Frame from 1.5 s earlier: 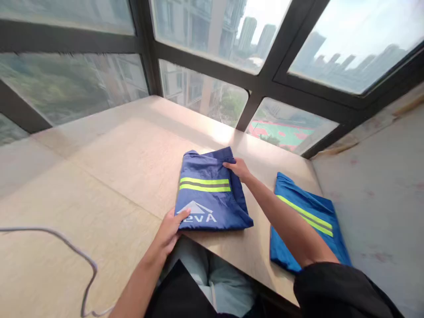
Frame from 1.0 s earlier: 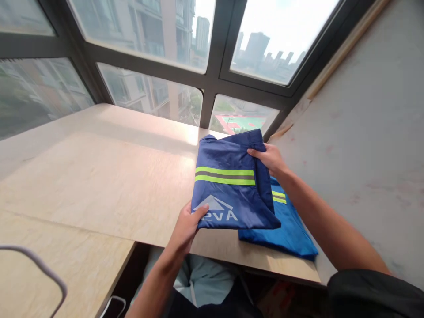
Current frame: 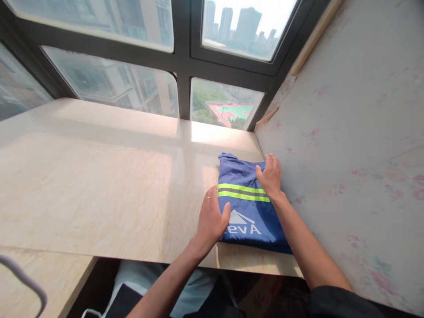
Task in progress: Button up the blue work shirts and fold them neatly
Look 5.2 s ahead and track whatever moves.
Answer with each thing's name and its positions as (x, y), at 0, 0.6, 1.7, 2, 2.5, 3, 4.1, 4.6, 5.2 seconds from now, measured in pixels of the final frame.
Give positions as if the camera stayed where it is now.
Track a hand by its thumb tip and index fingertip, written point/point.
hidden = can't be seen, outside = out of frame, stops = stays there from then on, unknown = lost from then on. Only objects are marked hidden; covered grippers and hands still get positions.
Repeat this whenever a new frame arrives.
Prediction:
left hand: (227, 204)/(219, 185) (245, 220)/(232, 195) (241, 173)/(231, 160) (236, 170)/(230, 160) (177, 178)/(180, 177) (167, 181)/(171, 180) (173, 189)/(177, 191) (174, 189)/(179, 189) (172, 188)/(177, 187)
right hand: (259, 166)/(265, 155) (238, 171)/(245, 164) (251, 174)/(259, 167) (251, 174)/(259, 168) (229, 170)/(233, 162) (181, 191)/(178, 193) (178, 193)/(173, 194) stops

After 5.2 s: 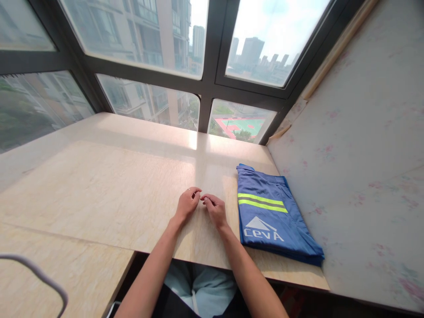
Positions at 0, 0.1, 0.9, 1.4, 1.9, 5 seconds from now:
purple-blue work shirt with reflective stripes: (270, 213) (270, 213) (270, 213) (270, 213) (270, 210) (203, 184)
left hand: (198, 193)/(202, 192) (198, 192)/(202, 192) (200, 192)/(201, 192) (236, 204)/(229, 200) (252, 221)/(246, 221) (172, 195)/(186, 195)
right hand: (206, 198)/(201, 199) (205, 201)/(200, 201) (286, 203)/(283, 199) (283, 207)/(281, 201) (285, 205)/(283, 205) (188, 227)/(183, 216)

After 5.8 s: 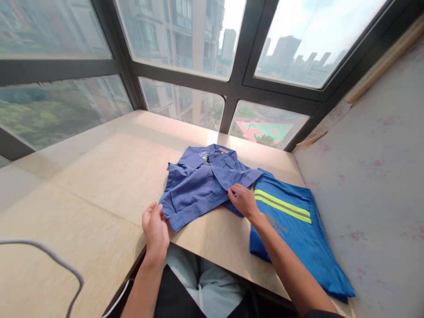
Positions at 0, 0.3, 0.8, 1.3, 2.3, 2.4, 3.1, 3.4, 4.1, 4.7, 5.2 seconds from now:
purple-blue work shirt with reflective stripes: (207, 183) (205, 186) (202, 188) (202, 190) (204, 196) (204, 195) (204, 195) (203, 194) (202, 196) (199, 200) (202, 201)
left hand: (163, 204)/(156, 204) (210, 212)/(205, 204) (209, 208)/(209, 212) (210, 204)/(214, 206) (219, 215)/(208, 200) (220, 216)/(216, 200) (214, 214)/(221, 207) (212, 213)/(218, 208) (163, 207)/(169, 203) (207, 211)/(204, 199) (208, 214)/(214, 208)
right hand: (229, 189)/(228, 195) (226, 181)/(224, 187) (215, 199)/(214, 207) (224, 197)/(221, 206) (223, 208)/(219, 211) (223, 208)/(218, 212) (223, 209)/(219, 215) (221, 207)/(217, 211) (248, 204)/(244, 208) (241, 215)/(231, 215) (240, 217)/(229, 207)

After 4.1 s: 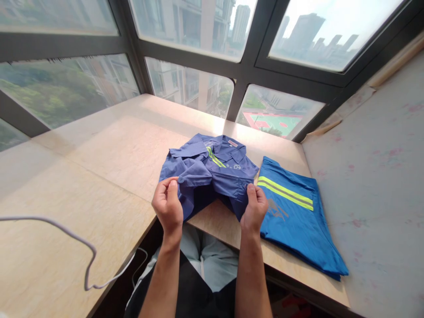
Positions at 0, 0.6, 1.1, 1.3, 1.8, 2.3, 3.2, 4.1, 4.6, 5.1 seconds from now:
purple-blue work shirt with reflective stripes: (208, 175) (205, 178) (207, 181) (208, 181) (208, 181) (207, 183) (208, 182) (211, 184) stops
left hand: (171, 182)/(176, 180) (212, 190)/(209, 180) (213, 193)/(219, 188) (214, 192)/(221, 188) (209, 191)/(219, 191) (188, 184)/(193, 182) (208, 190)/(210, 187) (211, 192)/(219, 190) (208, 188)/(215, 188) (197, 184)/(188, 176)
right hand: (252, 185)/(248, 190) (245, 193)/(235, 193) (244, 195)/(233, 185) (223, 195)/(216, 184) (223, 192)/(216, 190) (242, 187)/(237, 188) (250, 190)/(244, 189) (223, 193)/(216, 192) (225, 189)/(221, 190) (241, 191)/(237, 193)

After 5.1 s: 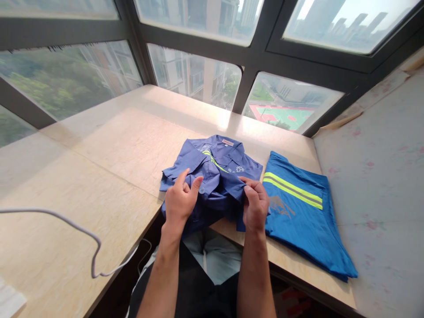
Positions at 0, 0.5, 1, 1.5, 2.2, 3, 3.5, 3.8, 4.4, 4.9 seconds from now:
purple-blue work shirt with reflective stripes: (212, 182) (213, 183) (211, 184) (212, 186) (209, 189) (205, 191) (203, 193) (203, 194) (204, 197) (205, 197)
left hand: (199, 179)/(190, 170) (219, 187)/(215, 173) (213, 187)/(219, 181) (213, 188)/(219, 183) (193, 182)/(196, 175) (196, 192)/(199, 196) (194, 193)/(196, 198) (200, 182)/(199, 176) (202, 185)/(211, 182) (203, 183)/(211, 183)
right hand: (247, 188)/(241, 190) (246, 195)/(243, 198) (241, 182)/(241, 175) (222, 190)/(219, 183) (245, 182)/(243, 182) (221, 178)/(211, 174) (210, 176)/(206, 171) (208, 175)/(206, 171) (212, 183)/(206, 177) (212, 183)/(206, 179)

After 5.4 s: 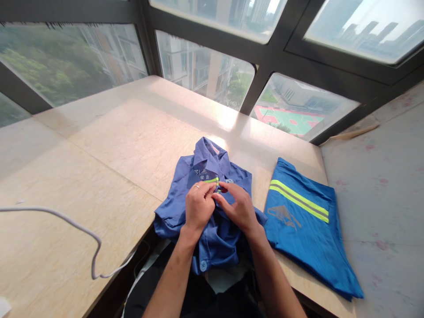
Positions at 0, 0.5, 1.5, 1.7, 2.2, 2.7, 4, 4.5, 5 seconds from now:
purple-blue work shirt with reflective stripes: (212, 205) (212, 205) (213, 209) (213, 210) (215, 212) (217, 210) hidden outside (163, 144)
left hand: (211, 188)/(218, 186) (210, 187)/(217, 187) (212, 190)/(218, 193) (212, 191)/(219, 194) (214, 191)/(221, 194) (192, 180)/(197, 181) unknown
right hand: (215, 194)/(216, 185) (219, 192)/(214, 187) (222, 194)/(219, 195) (222, 196)/(220, 196) (228, 193)/(222, 195) (250, 186)/(247, 187) (268, 198)/(262, 192) (260, 211)/(252, 209) (251, 217)/(244, 213)

